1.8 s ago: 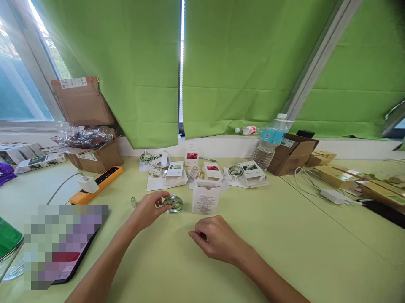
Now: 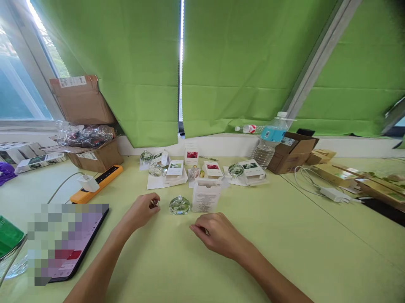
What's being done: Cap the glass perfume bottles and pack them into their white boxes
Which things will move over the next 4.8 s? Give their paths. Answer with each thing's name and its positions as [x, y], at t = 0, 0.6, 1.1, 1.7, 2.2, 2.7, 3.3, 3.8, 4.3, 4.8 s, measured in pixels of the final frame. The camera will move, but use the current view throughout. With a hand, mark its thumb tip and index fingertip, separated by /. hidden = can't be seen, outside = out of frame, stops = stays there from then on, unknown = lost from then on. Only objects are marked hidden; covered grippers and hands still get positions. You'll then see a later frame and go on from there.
small clear spray nozzle: [158, 207] [159, 208] [159, 208] [161, 206] [165, 197] [172, 196] [177, 199] stops
left hand: [159, 207]/[160, 206] [153, 204]/[155, 204] [159, 210]/[163, 203] [162, 208]/[165, 208] [165, 198]/[168, 199] [172, 198]/[173, 197] [178, 200]/[181, 198] [178, 202]/[183, 200] stops
right hand: [195, 226]/[205, 237] [195, 226]/[204, 237] [195, 226]/[205, 237] [194, 225]/[192, 225] [187, 217]/[187, 194] [186, 212]/[183, 204] [185, 216]/[181, 205] stops

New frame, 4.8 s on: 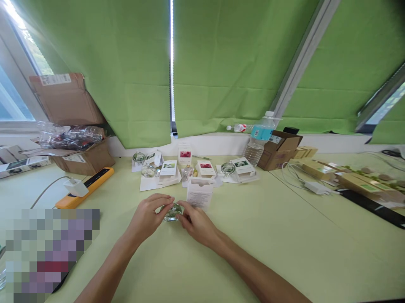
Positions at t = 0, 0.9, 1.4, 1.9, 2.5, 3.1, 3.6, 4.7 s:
silver perfume cap: hidden hidden hidden hidden [141, 204] [148, 198] [165, 194] [170, 200]
left hand: [171, 205]/[176, 203] [172, 205]/[176, 204] [172, 207]/[176, 206] [171, 207]/[174, 192] [147, 207]/[148, 199] [153, 200]/[152, 198] [166, 197]/[166, 187] [171, 204]/[172, 197]

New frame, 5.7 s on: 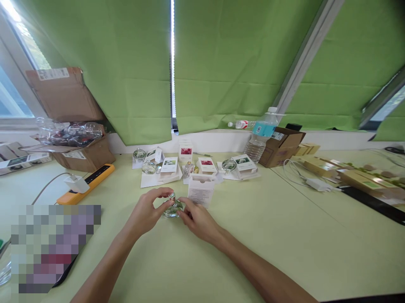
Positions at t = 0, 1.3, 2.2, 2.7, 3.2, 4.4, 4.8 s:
round glass perfume bottle: [173, 208] [173, 209] [177, 213] [205, 184] [222, 173] [201, 190] [203, 194]
silver perfume cap: [171, 197] [171, 196] [184, 208] [228, 183] [244, 176] [218, 189] [213, 192]
left hand: [173, 201]/[173, 193] [173, 202]/[173, 201] [178, 218]/[179, 216] [183, 198]/[182, 184] [196, 192]/[203, 186] [193, 197]/[193, 192] [195, 202]/[195, 187]
right hand: [180, 213]/[177, 203] [180, 214]/[176, 203] [180, 221]/[179, 209] [217, 190]/[216, 182] [232, 179]/[234, 172] [210, 197]/[209, 183] [208, 201]/[207, 188]

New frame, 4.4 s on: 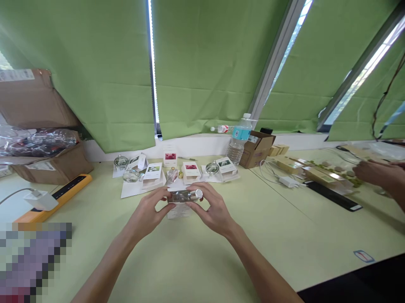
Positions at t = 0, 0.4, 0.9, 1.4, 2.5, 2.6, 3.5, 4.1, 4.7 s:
silver perfume cap: [197, 194] [192, 198] [189, 203] [189, 205] hidden hidden hidden hidden hidden
left hand: [173, 204]/[174, 200] [176, 210]/[176, 194] [179, 211]/[180, 192] [180, 212]/[182, 193] [181, 214]/[182, 193] [182, 213]/[182, 192] [177, 207]/[177, 194] [176, 200]/[177, 202] [176, 193]/[171, 189]
right hand: [190, 203]/[188, 190] [188, 207]/[186, 195] [187, 211]/[184, 202] [189, 212]/[184, 205] [188, 212]/[184, 214] [186, 213]/[184, 213] [192, 205]/[185, 196] [198, 194]/[197, 192] [193, 192]/[191, 192]

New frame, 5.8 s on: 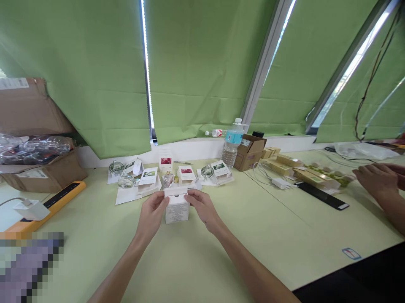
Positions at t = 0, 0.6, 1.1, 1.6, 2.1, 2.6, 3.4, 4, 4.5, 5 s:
right hand: [185, 196]/[184, 198] [184, 198]/[182, 187] [185, 198]/[180, 193] [184, 199]/[180, 194] [185, 200]/[180, 194] [186, 196]/[180, 194] [185, 196]/[182, 192] [185, 196]/[182, 193] [186, 195]/[187, 192] [186, 194]/[184, 199]

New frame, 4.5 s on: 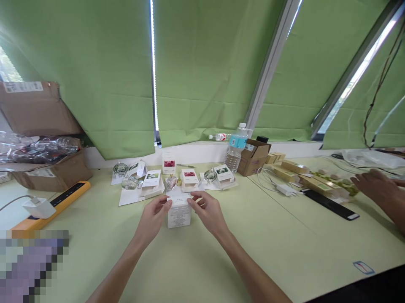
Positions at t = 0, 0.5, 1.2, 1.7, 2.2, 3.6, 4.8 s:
white perfume box with green picture: [179, 213] [179, 212] [175, 209] [175, 209] [180, 211] [173, 161] [169, 167]
left hand: [172, 201]/[173, 199] [171, 202]/[172, 204] [176, 208]/[170, 193] [176, 210]/[174, 198] [175, 215]/[174, 209] [175, 220]/[176, 219] [176, 228]/[180, 223]
right hand: [190, 199]/[190, 196] [190, 198]/[187, 203] [174, 230]/[176, 195] [175, 224]/[172, 206] [184, 214]/[184, 195] [178, 156]/[178, 149] [174, 165]/[172, 160]

